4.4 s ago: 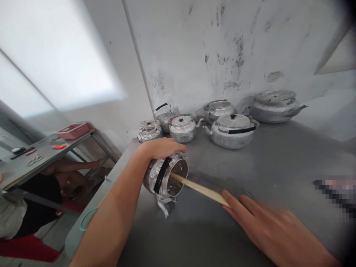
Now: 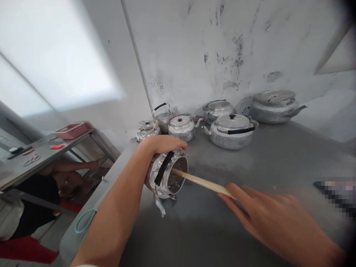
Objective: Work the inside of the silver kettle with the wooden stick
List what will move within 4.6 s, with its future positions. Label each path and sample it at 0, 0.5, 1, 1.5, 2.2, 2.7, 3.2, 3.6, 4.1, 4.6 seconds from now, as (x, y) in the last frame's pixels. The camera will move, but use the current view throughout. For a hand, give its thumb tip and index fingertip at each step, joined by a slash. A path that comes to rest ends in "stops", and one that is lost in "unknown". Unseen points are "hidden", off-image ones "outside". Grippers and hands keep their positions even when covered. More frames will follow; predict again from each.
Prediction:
open silver kettle with black handle: hidden hidden (167, 174) (166, 175) (165, 175) (166, 174) (168, 173) (166, 175) (175, 167) (179, 164)
right hand: (227, 196)/(233, 201) (227, 199)/(231, 205) (226, 199)/(229, 203) (227, 198)/(228, 200) (225, 199)/(229, 202) (226, 201)/(228, 203) (229, 203)/(232, 201) (229, 201)/(230, 198) (229, 197)/(234, 200) (225, 201)/(227, 211)

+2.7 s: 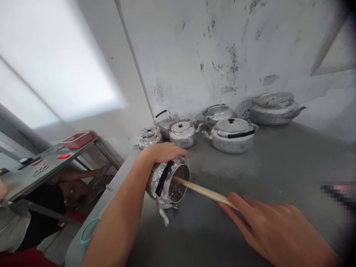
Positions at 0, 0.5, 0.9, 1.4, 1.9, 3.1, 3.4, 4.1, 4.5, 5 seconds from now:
open silver kettle with black handle: (168, 181) (170, 180) (168, 182) (177, 174) (180, 170) (191, 173) stops
wooden stick: (206, 192) (209, 196) (209, 195) (214, 191) (212, 193) (203, 200) stops
left hand: (177, 155)/(184, 161) (187, 148)/(182, 157) (191, 167)/(179, 151) (194, 173)/(189, 150) (196, 173)/(189, 144) (212, 154)/(203, 151) (210, 149)/(203, 158) (210, 148)/(194, 161) stops
right hand: (228, 207)/(232, 209) (232, 209)/(236, 208) (231, 207)/(233, 205) (233, 203)/(239, 207) (228, 207)/(232, 219) (203, 216)/(200, 223) (206, 215)/(209, 238) (202, 217)/(209, 235) (204, 215)/(204, 228) (205, 216)/(204, 230)

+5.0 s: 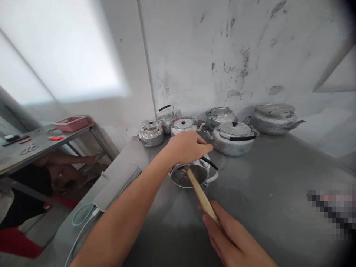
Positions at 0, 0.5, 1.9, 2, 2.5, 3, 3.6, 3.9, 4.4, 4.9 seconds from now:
wooden stick: (202, 197) hidden (206, 202) (206, 203) (207, 204) (207, 205) (209, 205) (211, 206) (210, 206) (205, 204)
left hand: (214, 148)/(199, 157) (212, 147)/(204, 158) stops

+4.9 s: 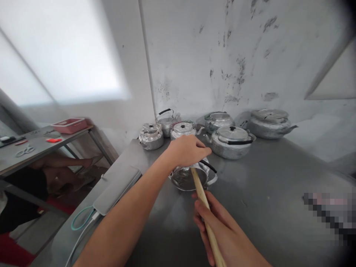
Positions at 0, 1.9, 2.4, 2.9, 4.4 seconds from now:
wooden stick: (205, 207) (192, 207) (195, 207) (195, 206) (207, 207)
left hand: (210, 150)/(205, 160) (204, 146)/(204, 154) (204, 146)/(205, 153) (204, 147)/(204, 154) (211, 152)/(208, 158)
right hand: (194, 200)/(193, 203) (184, 205)/(180, 207) (183, 204)/(180, 204) (185, 204)/(181, 204) (201, 204)/(198, 220)

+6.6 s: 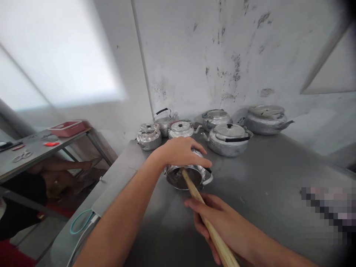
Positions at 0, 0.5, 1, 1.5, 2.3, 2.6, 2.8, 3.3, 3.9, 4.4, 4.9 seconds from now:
left hand: (212, 165)/(209, 157) (207, 154)/(206, 160) stops
right hand: (188, 199)/(185, 206) (192, 203)/(189, 215) (192, 205)/(192, 222) (193, 205)/(195, 223) (194, 205)/(196, 223) (193, 206)/(196, 224) (195, 202)/(195, 221) (195, 201)/(196, 219) (194, 204)/(196, 224) stops

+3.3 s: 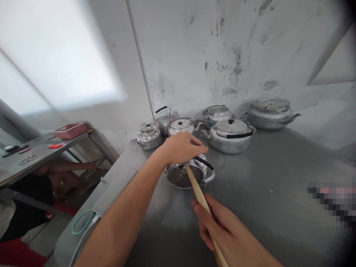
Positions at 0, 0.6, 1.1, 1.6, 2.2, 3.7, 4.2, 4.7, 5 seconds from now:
wooden stick: (204, 205) (203, 206) (204, 205) (203, 207) (202, 205) (198, 194) (196, 191) (193, 188) (194, 197)
left hand: (206, 150)/(206, 158) (206, 150)/(206, 157) (206, 149)/(204, 158) (205, 149)/(205, 157) (205, 149)/(204, 157) (203, 146)/(206, 153) (201, 143)/(206, 149) (201, 144)/(202, 154) (202, 145)/(203, 155)
right hand: (195, 200)/(197, 219) (194, 203)/(196, 224) (195, 203)/(197, 225) (194, 203)/(197, 223) (194, 203)/(198, 222) (196, 207)/(190, 190) unknown

